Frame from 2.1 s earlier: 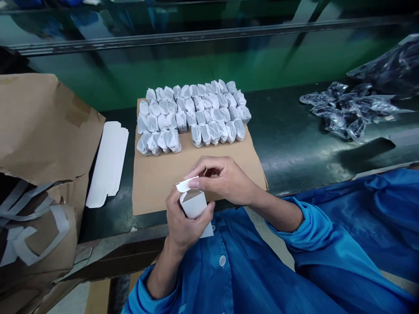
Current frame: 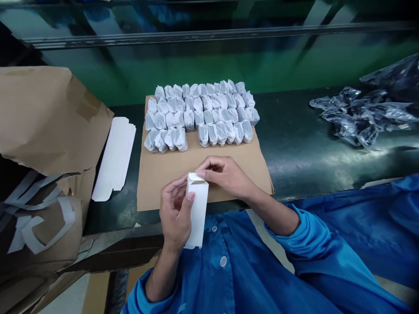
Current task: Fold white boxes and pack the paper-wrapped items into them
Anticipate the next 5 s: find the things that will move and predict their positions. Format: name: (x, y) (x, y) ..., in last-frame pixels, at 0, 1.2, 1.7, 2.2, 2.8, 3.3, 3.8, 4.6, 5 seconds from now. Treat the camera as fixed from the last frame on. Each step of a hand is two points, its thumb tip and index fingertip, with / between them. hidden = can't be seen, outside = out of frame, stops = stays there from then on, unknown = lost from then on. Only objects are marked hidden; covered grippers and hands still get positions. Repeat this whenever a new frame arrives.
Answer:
white carton box: (196, 209) (199, 218) (200, 219) (183, 203) (184, 188) (175, 187) (168, 189) (163, 195) (159, 197)
paper-wrapped item: (181, 140) (181, 140) (181, 140) (181, 140) (172, 140) (183, 139) (230, 172) (209, 185) (200, 188)
left hand: (191, 192)/(181, 178) (197, 204)/(199, 186) (195, 204)/(198, 185) (162, 188)/(157, 179) (174, 195)/(172, 179) (191, 195)/(194, 177) (188, 196)/(208, 197) (191, 197)/(202, 199) (192, 197)/(203, 198)
right hand: (193, 175)/(197, 176) (211, 193)/(205, 191) (208, 202)/(201, 191) (189, 211)/(185, 179) (182, 144)/(178, 147) (182, 147)/(185, 141) (236, 183)/(229, 170) (211, 192)/(204, 173) (204, 191)/(195, 184)

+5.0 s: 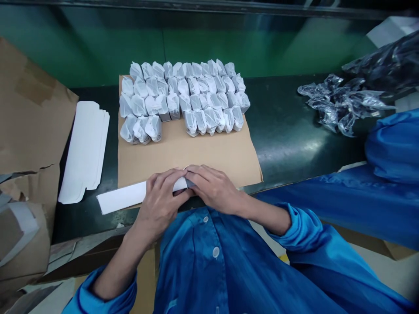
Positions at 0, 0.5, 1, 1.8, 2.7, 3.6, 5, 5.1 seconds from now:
white carton box: (143, 194) (153, 185) (277, 142) (279, 138) stops
white carton box: (84, 152) (84, 152) (81, 146) (195, 200) (200, 151) (180, 209) (167, 225) (168, 226)
left hand: (181, 191)/(193, 191) (188, 183)/(196, 177) (83, 162)/(90, 160) (153, 201)/(146, 188) (155, 210)/(132, 174) (192, 192)/(169, 172) (179, 199)/(153, 169) (179, 198)/(155, 170)
right hand: (194, 184)/(184, 177) (187, 165)/(188, 145) (261, 126)/(262, 113) (196, 209)/(186, 186) (205, 174)/(209, 148) (173, 184)/(175, 174) (160, 200)/(149, 198) (161, 200)/(150, 197)

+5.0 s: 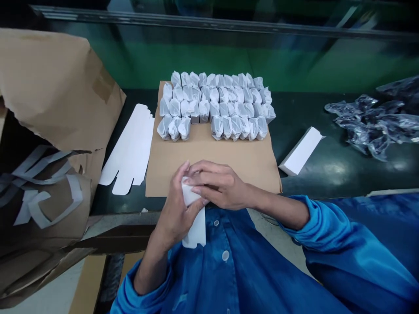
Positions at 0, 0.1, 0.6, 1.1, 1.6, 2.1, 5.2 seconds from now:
white carton box: (194, 214) (195, 215) (185, 180) (178, 179) (171, 183) (166, 187) (299, 150)
white carton box: (132, 149) (132, 149) (132, 149) (132, 149) (132, 149) (132, 149) (213, 193)
paper-wrapped item: (185, 128) (185, 128) (187, 126) (209, 161) (227, 186) (219, 179) hidden
left hand: (203, 194)/(185, 163) (203, 193)/(185, 165) (168, 162)/(148, 144) (194, 190)/(194, 169) (197, 191)/(215, 195) (198, 189)/(216, 189) (205, 200)/(199, 189)
right hand: (193, 190)/(183, 187) (194, 190)/(183, 186) (190, 132)/(187, 126) (219, 167)/(210, 155) (235, 191)/(224, 178) (221, 183)/(214, 164) (237, 215)/(226, 176)

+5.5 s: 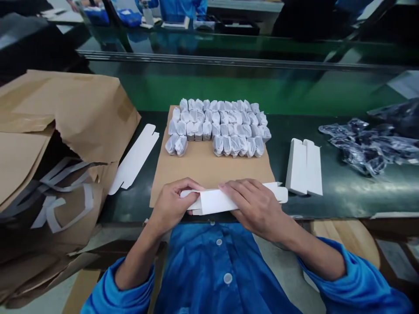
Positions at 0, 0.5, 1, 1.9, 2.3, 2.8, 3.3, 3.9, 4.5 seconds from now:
white carton box: (226, 199) (197, 189) (195, 213) (198, 208) (195, 207) (181, 223) (178, 216) (178, 189) (182, 194)
paper-wrapped item: (181, 146) (181, 146) (181, 146) (181, 146) (181, 146) (181, 146) (181, 146) (213, 171) (235, 189)
left hand: (200, 191)/(202, 190) (214, 190)/(187, 167) (207, 207)/(199, 194) (206, 203)/(189, 173) (205, 201)/(188, 173) (193, 198)/(174, 174) (171, 186)/(161, 173) (182, 205)/(192, 185) (190, 200)/(214, 196)
right hand: (231, 205)/(220, 187) (210, 212)/(207, 183) (225, 164)/(215, 171) (200, 189)/(198, 190) (196, 192)/(193, 191) (180, 194)/(174, 191) (183, 167)/(173, 159) (212, 169)/(214, 161) (235, 196)/(231, 182)

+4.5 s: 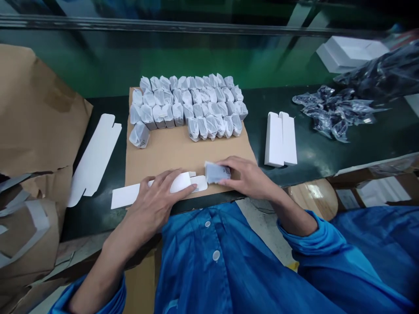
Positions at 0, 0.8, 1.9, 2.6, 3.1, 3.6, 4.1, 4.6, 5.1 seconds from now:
white carton box: (289, 139) (289, 139) (302, 134) stops
white carton box: (274, 140) (274, 140) (288, 139) stops
white carton box: (157, 189) (142, 198) (273, 131) stops
white carton box: (95, 159) (95, 159) (95, 159) (106, 171) (117, 202) (195, 199) (204, 193) (168, 189) (171, 201)
paper-wrapped item: (217, 173) (190, 181) hidden hidden hidden hidden hidden hidden hidden
left hand: (169, 193)/(195, 184) (169, 198)/(194, 190) (272, 151)/(270, 132) (124, 195)/(104, 187) (144, 257)/(114, 250) (163, 204)/(169, 194) (165, 192)/(167, 185) (185, 183)/(143, 160) (187, 203)/(171, 184)
right hand: (216, 180)/(211, 166) (198, 185)/(185, 167) (300, 144)/(301, 128) (147, 206)/(134, 197) (119, 220)/(119, 209) (196, 214)/(186, 183) (212, 188)/(200, 175) (179, 207)/(172, 165) (194, 175)/(183, 167)

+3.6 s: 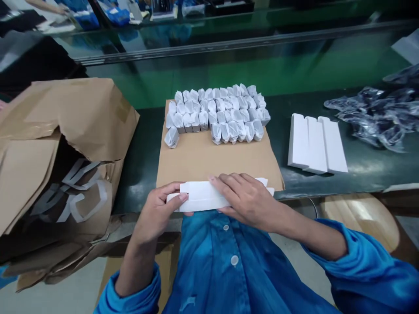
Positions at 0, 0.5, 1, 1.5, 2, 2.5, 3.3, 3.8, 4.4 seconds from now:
white carton box: (216, 194) (225, 189) (195, 181) (196, 190) (202, 189) (202, 188) (177, 183) (182, 185) (178, 186)
paper-wrapped item: (172, 137) (172, 137) (172, 137) (172, 137) (172, 137) (172, 137) (178, 137) (236, 170) (210, 176)
left hand: (190, 192)/(194, 187) (191, 185)/(193, 179) (209, 177)/(177, 156) (209, 196)/(197, 177) (214, 192)/(191, 165) (214, 192)/(190, 160) (155, 160)/(140, 154) (200, 185)/(205, 167) (201, 189)/(213, 188)
right hand: (216, 207)/(209, 178) (232, 185)/(221, 173) (204, 195)/(200, 160) (218, 168)/(210, 162) (203, 179)/(202, 174) (204, 178)/(198, 177) (181, 141)/(179, 138) (239, 174)/(235, 161) (220, 174)/(212, 171)

